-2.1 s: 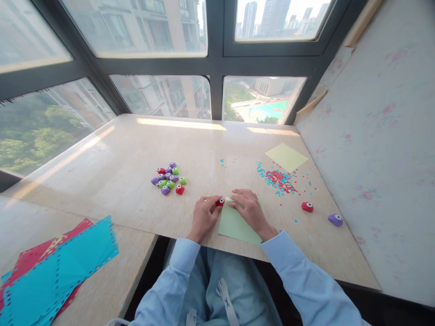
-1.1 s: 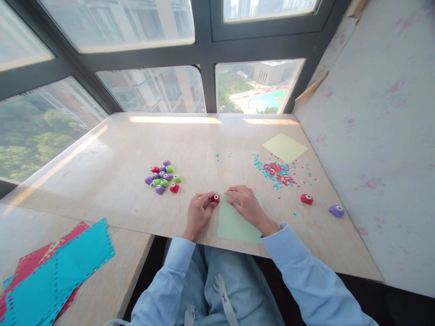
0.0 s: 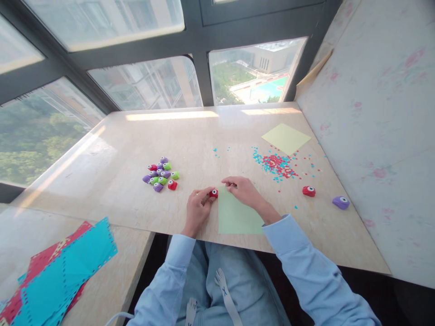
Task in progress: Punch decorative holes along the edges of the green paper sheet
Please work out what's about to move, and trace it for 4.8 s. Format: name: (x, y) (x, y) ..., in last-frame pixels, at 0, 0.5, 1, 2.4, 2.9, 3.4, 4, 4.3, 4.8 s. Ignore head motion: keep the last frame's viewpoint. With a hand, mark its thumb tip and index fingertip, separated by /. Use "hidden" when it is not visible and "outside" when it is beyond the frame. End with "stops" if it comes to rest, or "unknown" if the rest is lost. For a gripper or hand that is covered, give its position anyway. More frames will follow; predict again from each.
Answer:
right hand: (229, 187)/(220, 183) (230, 187)/(223, 181) (229, 186)/(223, 182) (241, 207)/(234, 198) (242, 208)/(233, 198) (241, 208)/(233, 198) (241, 207)/(234, 198) (241, 207)/(234, 198) (242, 204)/(235, 186)

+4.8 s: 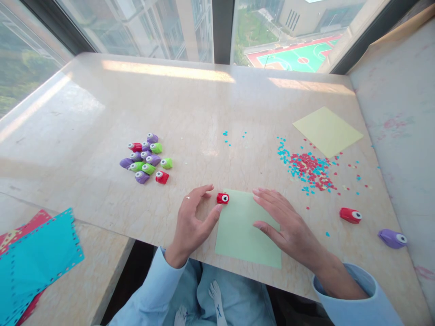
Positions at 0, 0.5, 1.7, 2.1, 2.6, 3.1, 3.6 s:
left hand: (217, 206)/(211, 188) (230, 199)/(209, 205) (229, 196)/(215, 203) (234, 199)/(217, 206) (234, 200)/(213, 205) (228, 202)/(216, 200) (228, 199)/(216, 197)
right hand: (257, 222)/(252, 198) (283, 200)/(280, 188) (292, 192)/(287, 189) (291, 192)/(286, 189) (288, 193)/(284, 190) (287, 192)/(283, 189) (284, 192)/(281, 189)

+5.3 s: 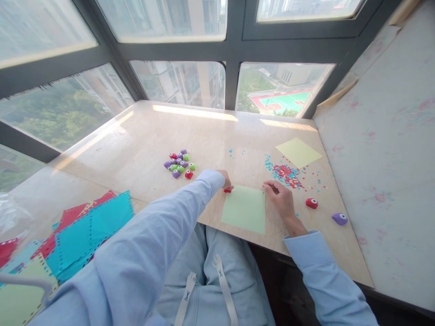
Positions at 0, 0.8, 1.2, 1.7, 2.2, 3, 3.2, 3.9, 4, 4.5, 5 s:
red craft hole punch: hidden (227, 190) (227, 190) (227, 190) (224, 189) (222, 184) (221, 183) (217, 182) stops
right hand: (266, 185)/(264, 185) (266, 185)/(263, 185) (263, 186)/(262, 185) (253, 196)/(253, 189) stops

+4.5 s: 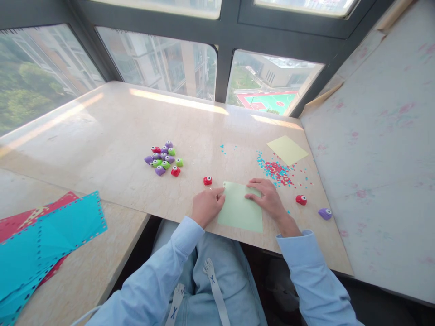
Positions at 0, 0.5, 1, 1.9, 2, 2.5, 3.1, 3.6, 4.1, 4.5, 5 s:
light green paper sheet: (241, 206) (244, 207) (243, 207) (251, 214) (251, 214) (252, 215) (247, 212) (255, 196) (256, 203) (256, 202) (245, 209)
left hand: (223, 196)/(224, 194) (229, 193)/(228, 188) (230, 188)/(232, 187) (238, 190)/(235, 196) (238, 190)/(235, 196) (238, 191)/(234, 197) (233, 189)/(231, 193) (235, 192)/(233, 196) (235, 192)/(234, 196) (229, 188)/(227, 192) (218, 191)/(217, 197)
right hand: (246, 194)/(246, 187) (246, 194)/(245, 185) (246, 194)/(245, 186) (237, 188)/(232, 181) (238, 188)/(232, 181) (238, 188)/(232, 182) (236, 193)/(238, 187) (236, 200)/(235, 202) (237, 200)/(235, 207) (237, 202)/(235, 208) (242, 206)/(239, 202)

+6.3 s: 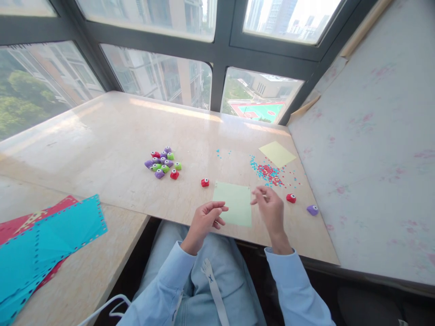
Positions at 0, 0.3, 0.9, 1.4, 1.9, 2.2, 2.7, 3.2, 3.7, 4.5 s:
red craft hole punch: (205, 182) (205, 182) (206, 178) (241, 191) (258, 191) (256, 190) stops
left hand: (222, 209)/(225, 205) (207, 197)/(206, 189) (210, 181)/(205, 170) (238, 198)/(241, 187) (243, 193)/(241, 185) (246, 194)/(242, 187) (245, 194)/(241, 187) stops
right hand: (257, 192)/(256, 189) (264, 193)/(265, 189) (243, 196)/(242, 196) (237, 191)/(235, 187) (258, 193)/(255, 189) (256, 193)/(252, 185) (255, 191)/(253, 185) (256, 192)/(254, 186) (256, 192)/(254, 185) (257, 194)/(254, 189)

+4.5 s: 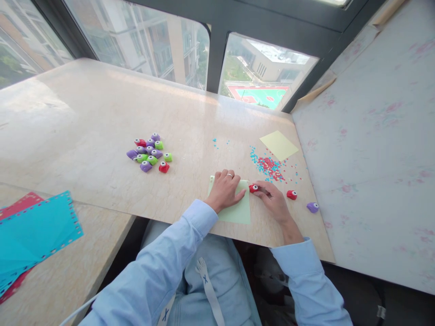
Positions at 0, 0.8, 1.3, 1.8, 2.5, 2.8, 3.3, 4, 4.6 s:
right hand: (256, 191)/(254, 185) (252, 188)/(251, 182) (252, 188)/(248, 182) (253, 190)/(249, 183) (253, 187)/(249, 182) (253, 188)/(249, 180) (252, 188)/(250, 181) (252, 186)/(250, 181) (253, 178)/(259, 179)

